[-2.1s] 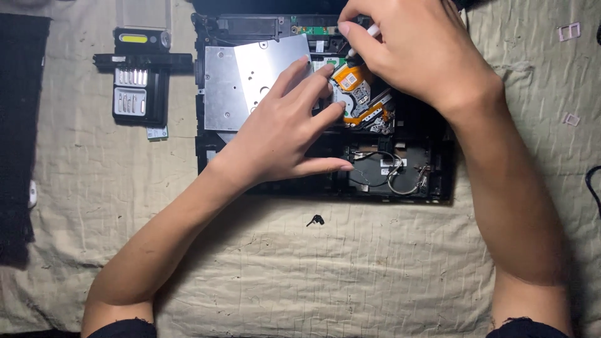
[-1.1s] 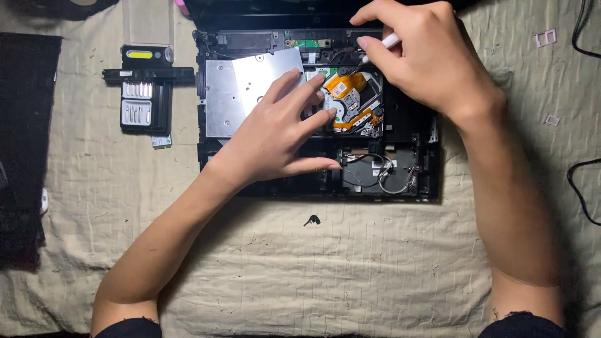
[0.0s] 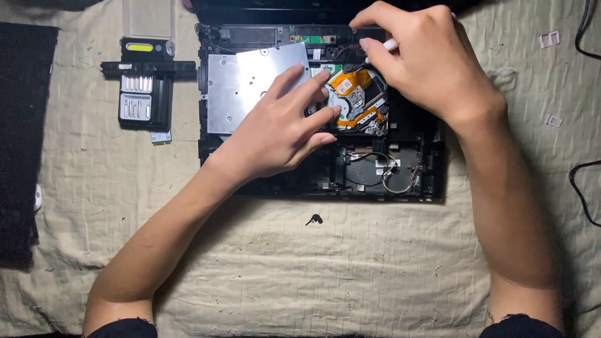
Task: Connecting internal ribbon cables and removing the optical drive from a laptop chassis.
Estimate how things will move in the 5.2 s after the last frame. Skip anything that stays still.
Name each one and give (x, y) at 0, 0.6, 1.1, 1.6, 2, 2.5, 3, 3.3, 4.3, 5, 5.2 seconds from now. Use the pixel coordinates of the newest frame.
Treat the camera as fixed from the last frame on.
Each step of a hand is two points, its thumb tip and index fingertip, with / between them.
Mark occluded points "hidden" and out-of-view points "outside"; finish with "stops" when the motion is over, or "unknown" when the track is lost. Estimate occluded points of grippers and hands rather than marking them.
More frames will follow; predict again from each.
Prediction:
white precision screwdriver: (390, 44) (386, 46) (381, 49) (379, 48) (373, 48) (370, 49) (365, 45) (354, 47) (356, 44) (348, 45) (347, 46)
left hand: (333, 137)/(335, 108) (333, 134)/(335, 108) (334, 135)/(335, 106) (334, 134)/(334, 107) (334, 135)/(336, 108) (335, 136)/(336, 111) (337, 136)/(335, 109) (335, 138)/(333, 108) (347, 157)/(334, 106) (349, 161)/(341, 108) (350, 162)/(340, 108)
right hand: (365, 42)/(353, 24) (374, 53)/(344, 25) (368, 50)/(348, 33) (366, 53)/(342, 27) (357, 56)/(341, 27) (360, 52)/(337, 20) (343, 40)/(330, 22) (334, 42)/(321, 28) (331, 42)/(323, 23) (331, 52)/(360, 72) (337, 56)/(350, 56)

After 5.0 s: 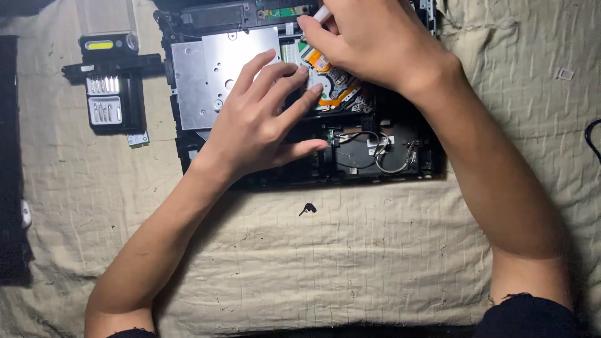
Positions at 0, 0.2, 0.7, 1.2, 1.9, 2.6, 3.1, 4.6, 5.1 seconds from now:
white precision screwdriver: (322, 14) (320, 15) (331, 38) (325, 43) (327, 52) (330, 53) (340, 57) (355, 59) (348, 62)
left hand: (334, 145)/(319, 87) (335, 145)/(318, 87) (346, 156)/(319, 87) (336, 162)/(321, 85) (329, 159)/(319, 86) (325, 162)/(327, 90) (323, 168)/(330, 96) stops
right hand: (304, 24)/(339, 43) (310, 28)/(326, 27) (304, 39)/(295, 24) (311, 49)/(289, 26) (318, 56)/(292, 34) (313, 51)/(291, 40) (321, 58)/(302, 46) (330, 67)/(317, 50) (334, 71)/(311, 49)

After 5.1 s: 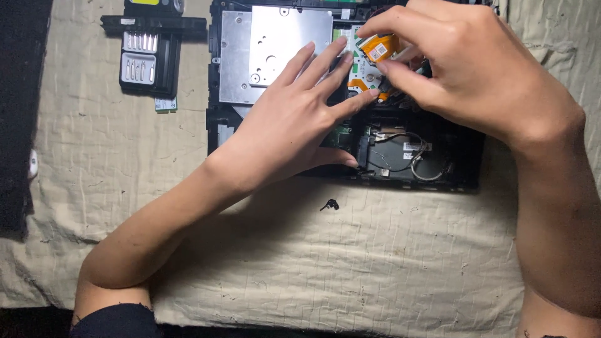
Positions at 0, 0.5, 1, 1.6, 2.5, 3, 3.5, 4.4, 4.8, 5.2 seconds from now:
white precision screwdriver: (408, 55) (389, 56) (386, 56) (383, 70) (407, 61) (430, 85) (412, 87) (571, 67) (589, 66) (557, 101)
square silver metal cover plate: (289, 48) (289, 48) (289, 48) (289, 48) (289, 48) (289, 48) (289, 48) (292, 42) (311, 39) (386, 65)
left hand: (355, 164)/(375, 91) (352, 169)/(378, 83) (350, 163)/(376, 81) (332, 116)/(367, 85) (324, 153)/(363, 91) (332, 150)/(354, 95) (341, 148)/(358, 93) (288, 98)/outside (309, 93)/outside (374, 113)/(383, 40)
right hand: (390, 63)/(371, 36) (363, 59)/(358, 35) (372, 67)/(353, 41) (370, 78)/(345, 47) (384, 70)/(365, 46) (387, 77)/(384, 66) (385, 96)/(370, 63) (515, 80)/(515, 47) (529, 74)/(528, 48) (522, 102)/(530, 69)

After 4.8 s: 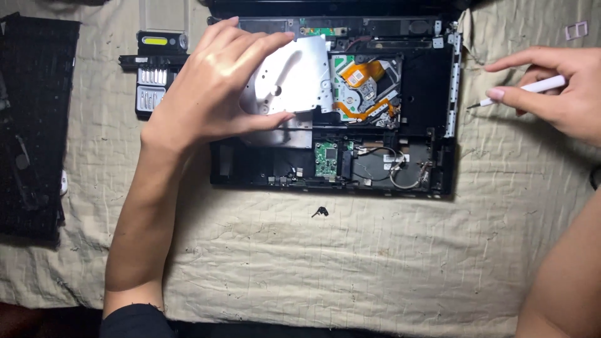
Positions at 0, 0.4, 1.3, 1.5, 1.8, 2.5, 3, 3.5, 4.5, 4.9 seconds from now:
white precision screwdriver: (533, 88) (510, 116) (531, 138) stops
square silver metal cover plate: (292, 76) (357, 94) (365, 87) stops
left hand: (294, 118)/(290, 36) (350, 133)/(353, 74) (357, 123)/(358, 76) (359, 121)/(353, 70) (324, 81)/(323, 73) (344, 109)/(343, 77) (350, 109)/(337, 90) (352, 110)/(369, 82) (351, 110)/(366, 80) (356, 110)/(367, 77)
right hand: (490, 92)/(489, 69) (487, 116)/(495, 86) (379, 130)/(381, 80) (381, 125)/(383, 80) (384, 125)/(378, 87) (387, 123)/(378, 85) (392, 128)/(379, 88) (403, 131)/(390, 87) (399, 128)/(391, 87) (398, 127)/(392, 82)

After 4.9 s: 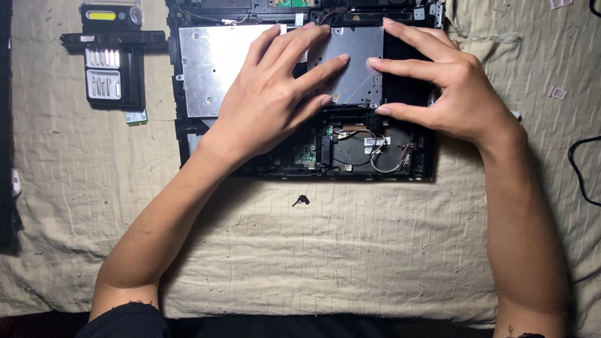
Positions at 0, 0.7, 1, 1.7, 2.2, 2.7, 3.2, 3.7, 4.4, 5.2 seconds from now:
left hand: (334, 93)/(345, 56) (332, 96)/(346, 59) (341, 113)/(352, 62) (331, 94)/(349, 59) (330, 90)/(342, 40) (312, 80)/(321, 31) (312, 92)/(315, 30) (316, 86)/(300, 45) (322, 81)/(303, 21) (327, 78)/(304, 41)
right hand: (380, 110)/(372, 60) (380, 112)/(373, 65) (382, 115)/(373, 67) (377, 115)/(370, 65) (372, 109)/(367, 58) (365, 104)/(365, 56) (366, 105)/(365, 58) (367, 107)/(365, 62) (370, 104)/(376, 65) (367, 97)/(375, 66)

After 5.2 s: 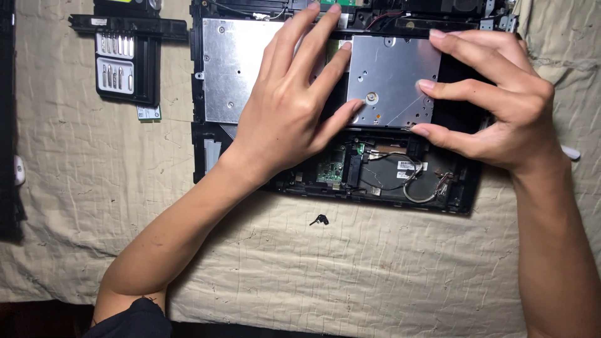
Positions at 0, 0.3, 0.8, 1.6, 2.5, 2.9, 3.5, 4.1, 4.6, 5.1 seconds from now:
square silver metal cover plate: (393, 82) (395, 84) (400, 88) (400, 88) (394, 85) (394, 86) (394, 87) (397, 88) (401, 72) (390, 64)
laptop optical drive: (319, 76) (319, 76) (319, 76) (319, 76) (319, 76) (319, 76) (319, 76) (319, 76) (326, 67) (321, 62)
left hand: (367, 97)/(346, 51) (371, 105)/(357, 44) (380, 123)/(366, 50) (383, 136)/(400, 86) (382, 136)/(396, 86) (369, 133)/(395, 86) (371, 139)/(394, 87) (373, 142)/(394, 86) (359, 133)/(395, 75) (367, 142)/(380, 69)
right hand: (409, 120)/(424, 87) (411, 117)/(429, 89) (422, 111)/(440, 79) (417, 104)/(436, 81) (413, 60)/(436, 81) (406, 63)/(442, 102) (418, 121)/(451, 92) (438, 123)/(467, 90) (435, 94)/(436, 128) (414, 88)/(421, 114)

